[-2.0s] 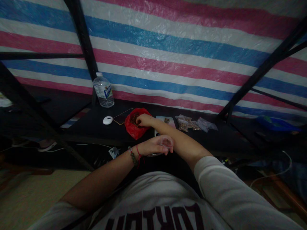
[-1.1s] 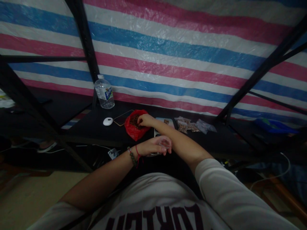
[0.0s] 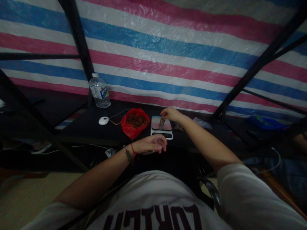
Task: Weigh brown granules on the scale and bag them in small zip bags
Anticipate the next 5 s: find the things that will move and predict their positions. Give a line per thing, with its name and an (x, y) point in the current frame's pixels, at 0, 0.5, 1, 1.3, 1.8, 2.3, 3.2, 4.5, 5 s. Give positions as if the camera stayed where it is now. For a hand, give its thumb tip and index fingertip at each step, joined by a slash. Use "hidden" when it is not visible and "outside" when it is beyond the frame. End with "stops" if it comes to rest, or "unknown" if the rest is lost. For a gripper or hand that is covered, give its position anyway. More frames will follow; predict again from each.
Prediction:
small clear zip bag: (159, 143) (135, 125) stops
left hand: (162, 149)/(166, 145) (138, 120)/(144, 119) stops

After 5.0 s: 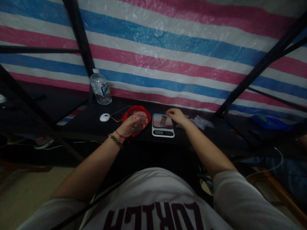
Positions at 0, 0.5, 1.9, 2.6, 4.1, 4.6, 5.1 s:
small clear zip bag: (138, 123) (148, 124) (149, 126) (156, 131) (151, 135) (161, 129) (159, 127)
portion of brown granules: (164, 120) (164, 120) (167, 116) (161, 129) (150, 137) (161, 132) (159, 129)
left hand: (140, 118)/(145, 117) (155, 129)/(154, 124) (156, 129)/(153, 123) (162, 138)/(160, 128) (155, 127)/(161, 129) (162, 136)/(163, 131) (160, 131)/(160, 126)
right hand: (167, 114)/(166, 114) (169, 120)/(164, 115) (164, 120)/(166, 114) (162, 133)/(161, 123) (162, 130)/(159, 126) (168, 125)/(168, 126) (166, 125)/(165, 126)

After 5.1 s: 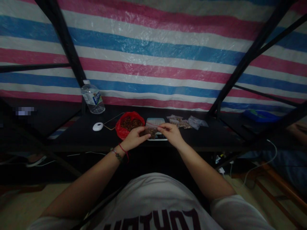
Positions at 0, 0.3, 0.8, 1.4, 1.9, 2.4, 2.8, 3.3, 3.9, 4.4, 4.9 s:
small clear zip bag: (151, 132) (153, 136) (152, 135) (153, 138) (153, 137) (153, 135) (153, 130) (154, 130) (151, 134) (159, 124) (189, 125)
portion of brown granules: (151, 134) (153, 138) (152, 137) (153, 140) (153, 139) (153, 137) (154, 133) (157, 131) (153, 134) (161, 125) (178, 128)
left hand: (151, 135)/(152, 130) (150, 131)/(149, 132) (150, 130)/(149, 131) (152, 134)/(151, 134) (149, 131)/(148, 131) (148, 131)/(146, 131) (148, 127)/(145, 128) (152, 134)/(151, 129) (151, 131)/(152, 131) (149, 130)/(149, 129) (151, 137)/(151, 137)
right hand: (157, 129)/(157, 129) (156, 130)/(156, 131) (154, 132)/(155, 132) (152, 134)/(153, 135) (155, 131)/(158, 133) (157, 128)/(161, 132) (152, 135)/(152, 133) (155, 135)/(154, 131) (155, 134)/(156, 135) (165, 125)/(166, 124) (186, 122)/(192, 120)

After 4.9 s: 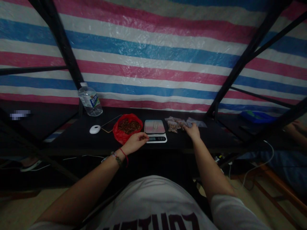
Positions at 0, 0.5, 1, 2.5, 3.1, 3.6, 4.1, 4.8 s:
small clear zip bag: hidden hidden hidden hidden (196, 124) (194, 122) (182, 123) (147, 125)
portion of brown granules: (175, 131) (188, 133) stops
left hand: (148, 140)/(149, 140) (151, 133)/(151, 127) (156, 118)/(153, 113) (147, 134)/(148, 132) (157, 125)/(154, 116) (148, 128)/(146, 120) (138, 129)/(138, 129) (141, 131)/(143, 128)
right hand: (184, 124)/(190, 122) (163, 137)/(166, 138) (163, 138)/(165, 136) (163, 138)/(166, 140) (165, 138)/(166, 141) (193, 123)/(194, 121) unknown

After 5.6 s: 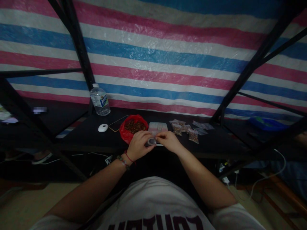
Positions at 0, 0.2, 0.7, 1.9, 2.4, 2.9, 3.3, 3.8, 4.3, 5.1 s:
small clear zip bag: (152, 139) (152, 140) (152, 143) hidden (124, 129) stops
right hand: (156, 139)/(154, 141) (155, 142)/(151, 141) (152, 148)/(150, 144) (133, 135)/(128, 132) (134, 133)/(129, 132) (135, 135)/(128, 130) (138, 134)/(133, 133) (139, 130)/(134, 130) (139, 134)/(135, 132) (143, 129)/(140, 130)

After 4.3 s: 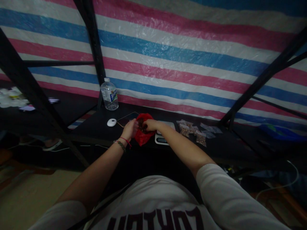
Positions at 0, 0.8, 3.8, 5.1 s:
small clear zip bag: (135, 127) (135, 127) (136, 124) (142, 129)
left hand: (135, 119)/(138, 124) (136, 119)/(138, 123) (143, 123)/(140, 121) (145, 132)/(145, 131)
right hand: (146, 131)/(143, 129) (151, 127)/(148, 127) (173, 115)/(170, 114) (148, 131)/(146, 130)

